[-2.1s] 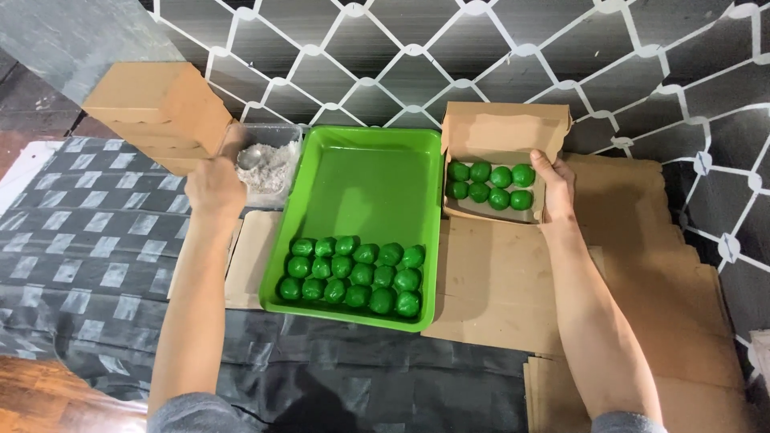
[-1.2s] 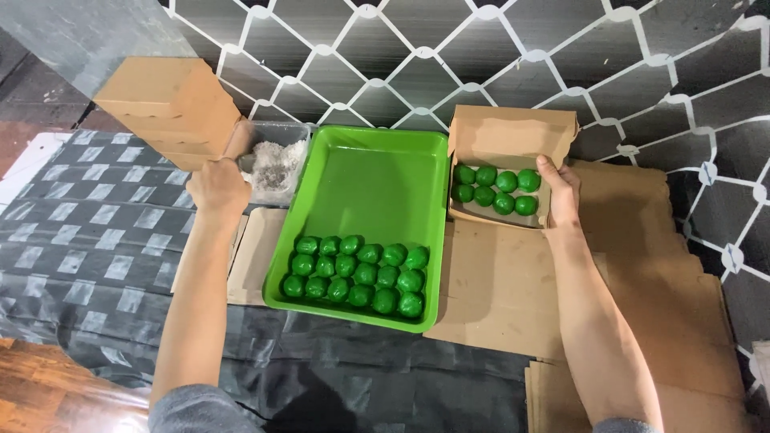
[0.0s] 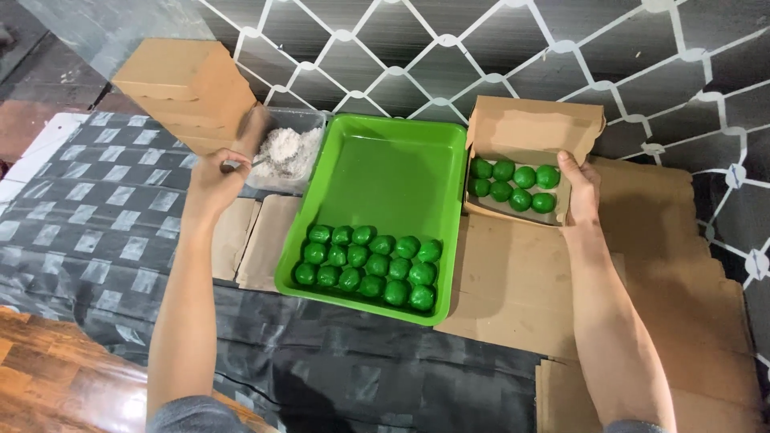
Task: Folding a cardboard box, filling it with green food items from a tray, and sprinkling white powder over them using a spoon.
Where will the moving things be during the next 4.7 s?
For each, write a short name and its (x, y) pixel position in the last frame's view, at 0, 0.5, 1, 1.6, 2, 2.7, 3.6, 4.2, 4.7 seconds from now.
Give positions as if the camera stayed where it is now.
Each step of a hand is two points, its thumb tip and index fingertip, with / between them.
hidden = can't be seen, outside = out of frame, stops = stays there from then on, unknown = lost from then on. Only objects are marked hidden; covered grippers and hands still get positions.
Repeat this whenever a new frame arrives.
metal spoon: (261, 158) (264, 172) (264, 171) (261, 169) (261, 168) (343, 160) (478, 191) (479, 184) (475, 182)
left hand: (245, 167)/(249, 161) (251, 181)/(247, 181) (251, 181)/(250, 185) (247, 178)/(248, 182) (246, 176)/(248, 181) (324, 163)/(325, 172) (453, 191)/(455, 197) (451, 186)/(454, 194) (449, 184)/(451, 193)
right hand: (555, 144)/(555, 153) (556, 146)/(557, 157) (558, 149)/(559, 156) (554, 145)/(558, 159) (556, 147)/(557, 157) (554, 144)/(555, 152) (552, 148)/(550, 152) (571, 159)/(582, 161) (539, 210)/(527, 208)

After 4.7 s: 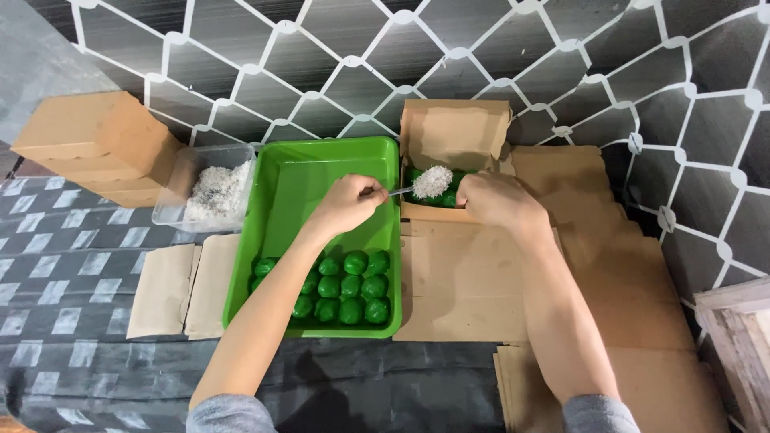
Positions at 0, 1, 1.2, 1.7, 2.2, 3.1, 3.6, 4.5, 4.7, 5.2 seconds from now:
metal spoon: (407, 190) (402, 189) (401, 187) (411, 192) (428, 201) (441, 211) (435, 212) (413, 212) stops
left hand: (382, 197)/(386, 204) (375, 196)/(381, 202) (375, 195)/(383, 200) (387, 197)/(392, 203) (404, 202)/(405, 216) (418, 216)/(417, 221) (410, 215)/(410, 220) (375, 218)/(388, 216) stops
right hand: (472, 205)/(463, 205) (492, 180)/(482, 181) (491, 165)/(518, 136) (469, 151)/(484, 155) (473, 150)/(494, 153) (475, 155)/(481, 162) (467, 152)/(475, 160) (468, 147)/(480, 152) (471, 150)/(479, 149) (471, 151)/(477, 156)

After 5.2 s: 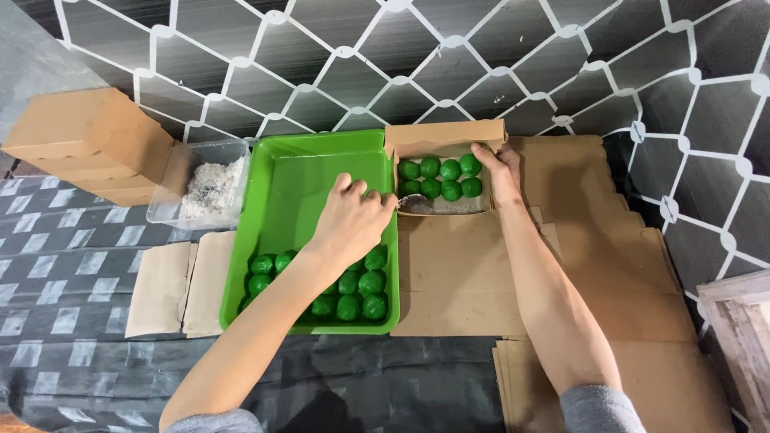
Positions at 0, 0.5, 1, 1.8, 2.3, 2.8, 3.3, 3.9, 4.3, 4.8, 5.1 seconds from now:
metal spoon: (404, 203) (420, 205) (417, 207) (406, 196) (391, 181) (388, 180) (388, 177) (387, 175) (388, 178) (394, 182) (398, 183)
left hand: (364, 214)/(381, 207) (382, 218)/(396, 212) (378, 218)/(393, 211) (380, 204)/(381, 210) (362, 194)/(367, 202) (359, 190)/(366, 201) (356, 186)/(363, 200) (354, 186)/(363, 198) (355, 185)/(364, 198) (362, 188)/(368, 202) (363, 191)/(370, 204)
right hand: (466, 142)/(473, 147) (462, 142)/(476, 147) (471, 147)/(480, 155) (514, 166)/(505, 156) (467, 196)/(464, 199) (448, 194)/(450, 199) (427, 203)/(417, 202) (458, 182)/(463, 187) (457, 200)/(470, 209) (460, 177)/(454, 180) (483, 136)/(506, 120)

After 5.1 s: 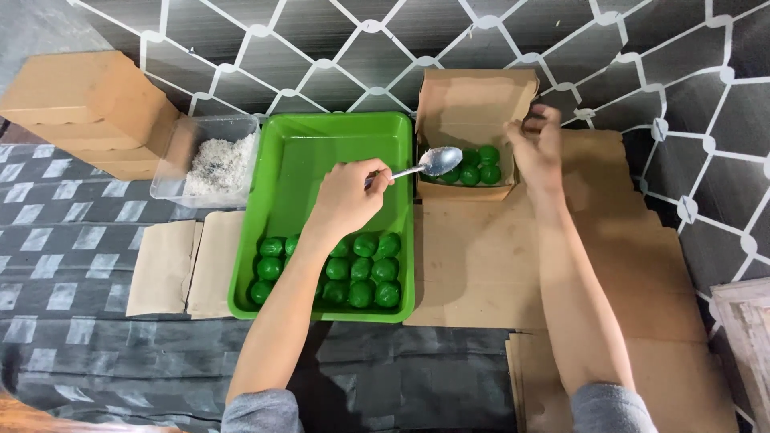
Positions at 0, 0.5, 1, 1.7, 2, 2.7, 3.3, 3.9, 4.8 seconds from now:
metal spoon: (420, 168) (425, 179) (427, 181) (432, 188) (423, 185) (176, 161) (202, 159) (188, 181) (189, 187)
left hand: (383, 175)/(389, 189) (390, 185)/(394, 198) (395, 187)/(394, 202) (400, 192)/(399, 203) (391, 191)/(391, 204) (160, 183)/(155, 192) (195, 172)/(189, 174) (167, 198)/(179, 201) (164, 204)/(178, 211)
right hand: (506, 125)/(529, 109) (502, 119)/(500, 122) (478, 125)/(493, 126) (490, 126)/(497, 118) (489, 125)/(494, 118) (491, 124)/(496, 120) stops

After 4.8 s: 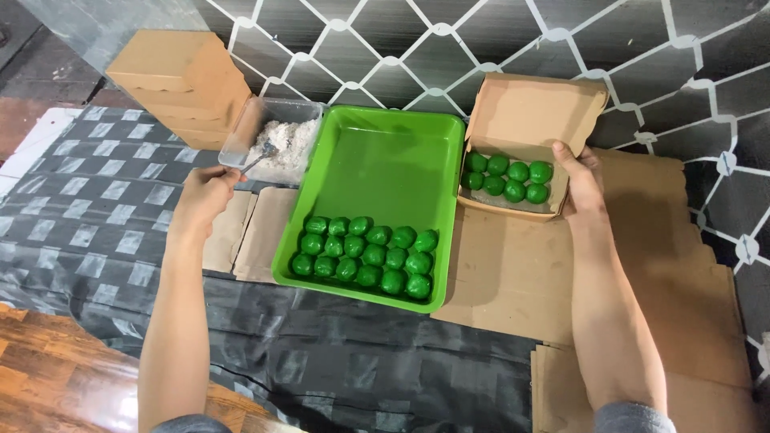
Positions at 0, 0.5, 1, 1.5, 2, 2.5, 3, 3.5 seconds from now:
metal spoon: (255, 161) (360, 168) (448, 186) (485, 185) (511, 200) (520, 200) (480, 190) (487, 192)
left hand: (232, 173)/(242, 182) (327, 178)/(333, 190) (413, 189)/(418, 199) (456, 185)/(454, 201) (487, 205)/(479, 212) (477, 211)/(495, 201) (437, 202)/(455, 194) (447, 194)/(457, 194)
right hand: (551, 139)/(555, 138) (556, 138)/(560, 136) (561, 138)/(565, 137) (561, 137)/(564, 139) (554, 136)/(562, 139) (553, 141)/(564, 143) (556, 143)/(567, 146) (554, 140)/(575, 144)

